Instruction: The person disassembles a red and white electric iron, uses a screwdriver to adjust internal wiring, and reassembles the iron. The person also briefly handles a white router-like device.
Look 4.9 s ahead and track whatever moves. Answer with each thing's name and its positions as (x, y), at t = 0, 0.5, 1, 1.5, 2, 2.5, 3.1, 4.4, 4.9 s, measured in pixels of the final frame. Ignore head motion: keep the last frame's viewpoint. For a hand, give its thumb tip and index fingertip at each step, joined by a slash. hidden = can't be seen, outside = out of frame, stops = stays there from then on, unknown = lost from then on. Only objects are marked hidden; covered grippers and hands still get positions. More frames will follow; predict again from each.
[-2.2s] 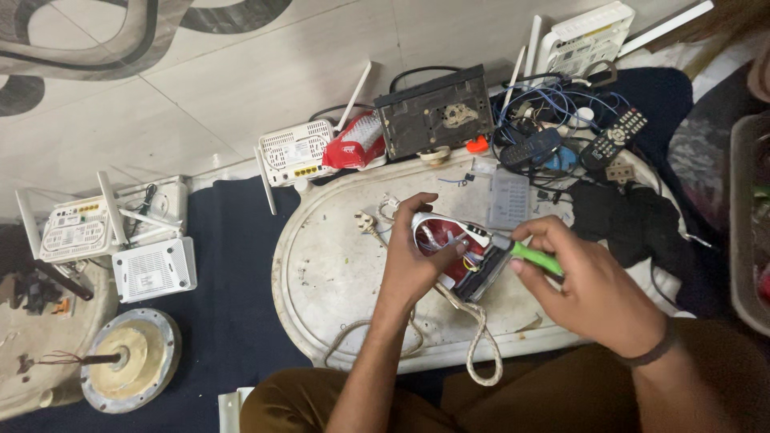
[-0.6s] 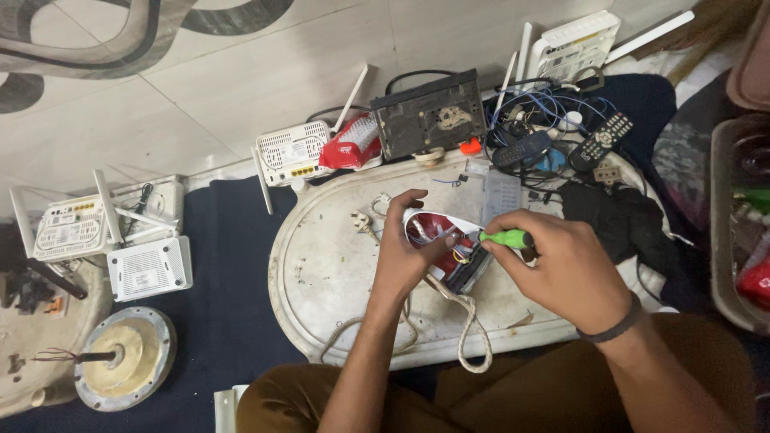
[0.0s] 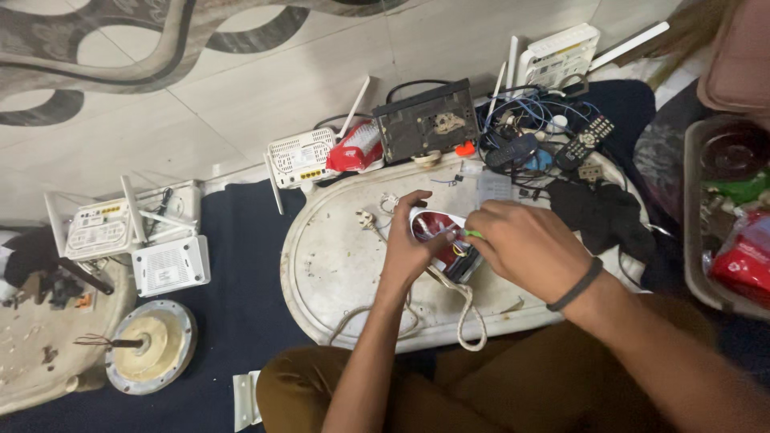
red and white electric iron: (445, 243) (444, 245) (453, 243) (457, 240) (461, 239) stops
green-handled screwdriver: (470, 233) (471, 241) (480, 233) (474, 231) (488, 234) (493, 232) (484, 229) hidden hidden
left hand: (451, 237)/(426, 197) (452, 235)/(423, 193) (455, 237)/(430, 194) (464, 234)/(440, 191) stops
right hand: (468, 243)/(478, 236) (491, 254)/(485, 247) (478, 243)/(508, 246) (502, 250)/(491, 240) (494, 254)/(508, 225) (488, 241)/(523, 244) (503, 235)/(499, 229) (500, 240)/(499, 235) (516, 235)/(508, 223)

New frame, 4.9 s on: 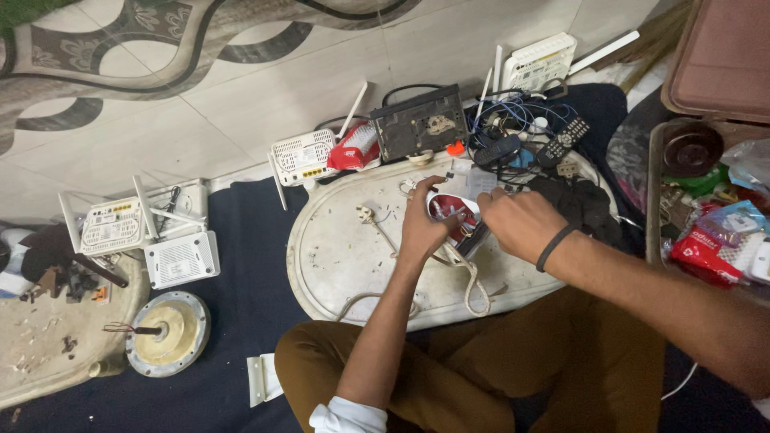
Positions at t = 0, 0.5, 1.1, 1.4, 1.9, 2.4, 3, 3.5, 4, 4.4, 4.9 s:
green-handled screwdriver: hidden hidden hidden hidden (485, 215) (484, 213) (478, 215) (481, 217) (481, 216) (479, 220) (473, 226)
left hand: (459, 221)/(441, 180) (460, 220)/(442, 181) (462, 220)/(442, 179) (462, 219)/(443, 180) (456, 221)/(439, 178) (447, 223)/(436, 174) (452, 227)/(438, 169) (451, 221)/(438, 170) (451, 222)/(438, 174) (453, 223)/(440, 173) (449, 226)/(435, 197)
right hand: (504, 217)/(496, 206) (484, 215)/(486, 214) (482, 213)/(481, 210) (490, 217)/(485, 207) (485, 224)/(495, 208) (467, 233)/(480, 198) (465, 232)/(476, 203) (465, 227)/(476, 201) (466, 225)/(476, 198) (465, 229)/(476, 201) (463, 235)/(471, 204)

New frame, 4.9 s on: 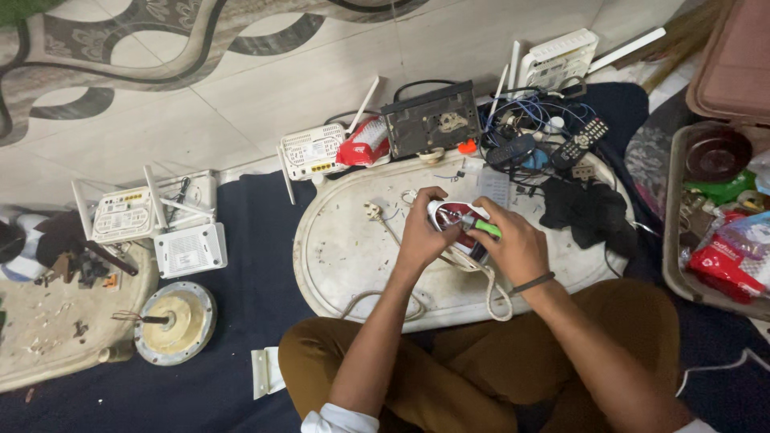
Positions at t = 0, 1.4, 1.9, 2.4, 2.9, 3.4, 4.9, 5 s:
red and white electric iron: (462, 229) (452, 229) (450, 228) (456, 232) (456, 233) (460, 231) (438, 216) (435, 214)
green-handled screwdriver: (481, 225) (500, 238) (498, 238) (538, 249) (511, 235) (467, 184) (470, 162) (470, 160)
left hand: (457, 224)/(443, 194) (442, 224)/(419, 187) (442, 222)/(419, 186) (460, 232)/(428, 173) (464, 231)/(440, 168) (456, 238)/(448, 184) (420, 236)/(407, 207) (420, 237)/(406, 207)
right hand: (471, 233)/(479, 203) (485, 241)/(491, 217) (482, 240)/(491, 217) (521, 250)/(528, 234) (495, 236)/(508, 224) (459, 191)/(466, 176) (460, 163)/(472, 160) (460, 162)/(474, 163)

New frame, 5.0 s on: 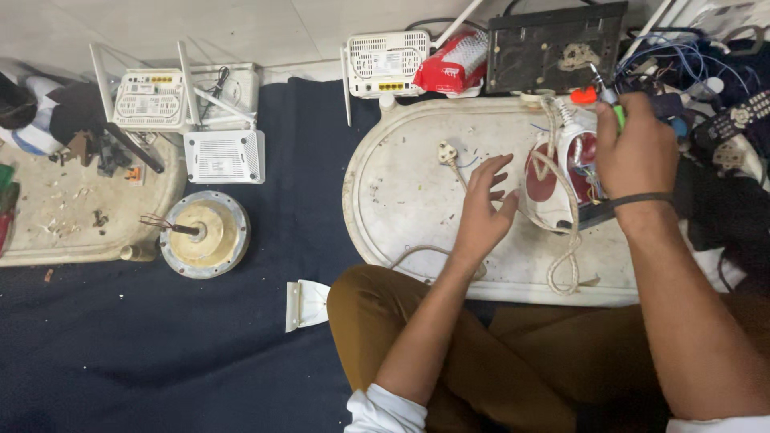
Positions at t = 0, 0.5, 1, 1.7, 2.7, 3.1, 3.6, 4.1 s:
red and white electric iron: (568, 174) (561, 170) (564, 188) (558, 182) (628, 182) (628, 182) (628, 182) (593, 166)
green-handled screwdriver: (615, 106) (596, 111) (631, 186) (594, 214) (458, 147) (497, 166) (538, 175) (583, 196)
left hand: (517, 196)/(509, 155) (537, 192)/(523, 154) (569, 242)/(561, 178) (539, 250)/(550, 195) (430, 147)/(426, 137) (473, 162)/(476, 155) (498, 168)/(508, 157) (518, 225)/(524, 174)
right hand: (602, 106)/(617, 111) (584, 114)/(599, 109) (616, 181)/(626, 180) (581, 206)/(595, 197) (446, 151)/(453, 149) (488, 166)/(490, 153) (519, 176)/(527, 174) (565, 187)/(561, 184)

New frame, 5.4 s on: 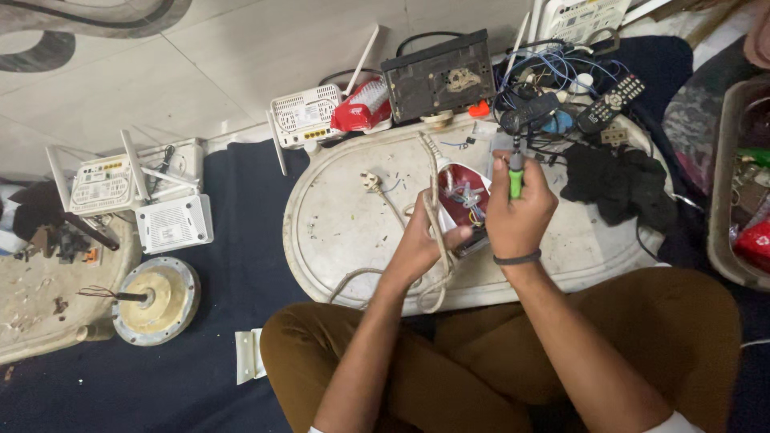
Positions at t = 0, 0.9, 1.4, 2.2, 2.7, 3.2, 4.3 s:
red and white electric iron: (461, 207) (438, 194) (447, 200) (435, 197) (431, 196) (429, 197) (426, 193)
green-handled screwdriver: (515, 174) (489, 190) (481, 195) (470, 194) (467, 195) (470, 194) (466, 188)
left hand: (471, 232)/(448, 186) (458, 251)/(444, 203) (454, 263)/(432, 194) (460, 254)/(427, 190) (460, 252)/(429, 189) (463, 253)/(430, 188) (465, 246)/(428, 182)
right hand: (501, 164)/(502, 160) (473, 186)/(480, 172) (469, 204)/(473, 185) (468, 201)/(468, 186) (471, 203)/(466, 184) (473, 204)/(466, 185) (468, 198)/(464, 176)

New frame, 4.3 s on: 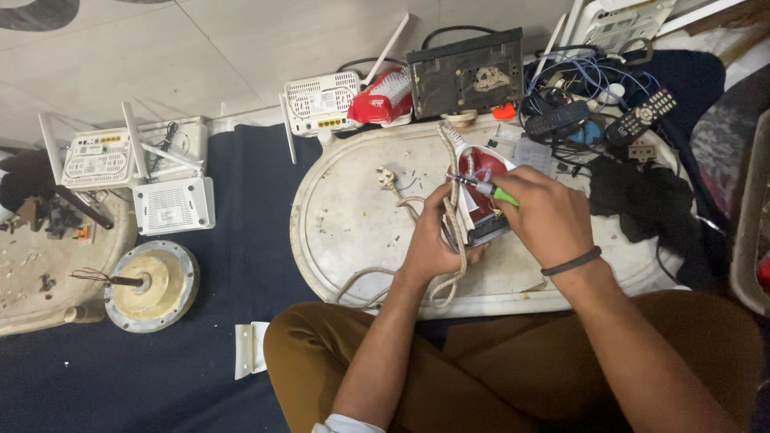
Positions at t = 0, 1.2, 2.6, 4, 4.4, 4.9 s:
green-handled screwdriver: (496, 192) (529, 179) (521, 178) hidden hidden hidden
right hand: (497, 203)/(494, 179) (520, 191)/(525, 174) (516, 191)/(520, 180) (502, 169)/(505, 165) (504, 177)/(515, 167) (499, 172)/(505, 161)

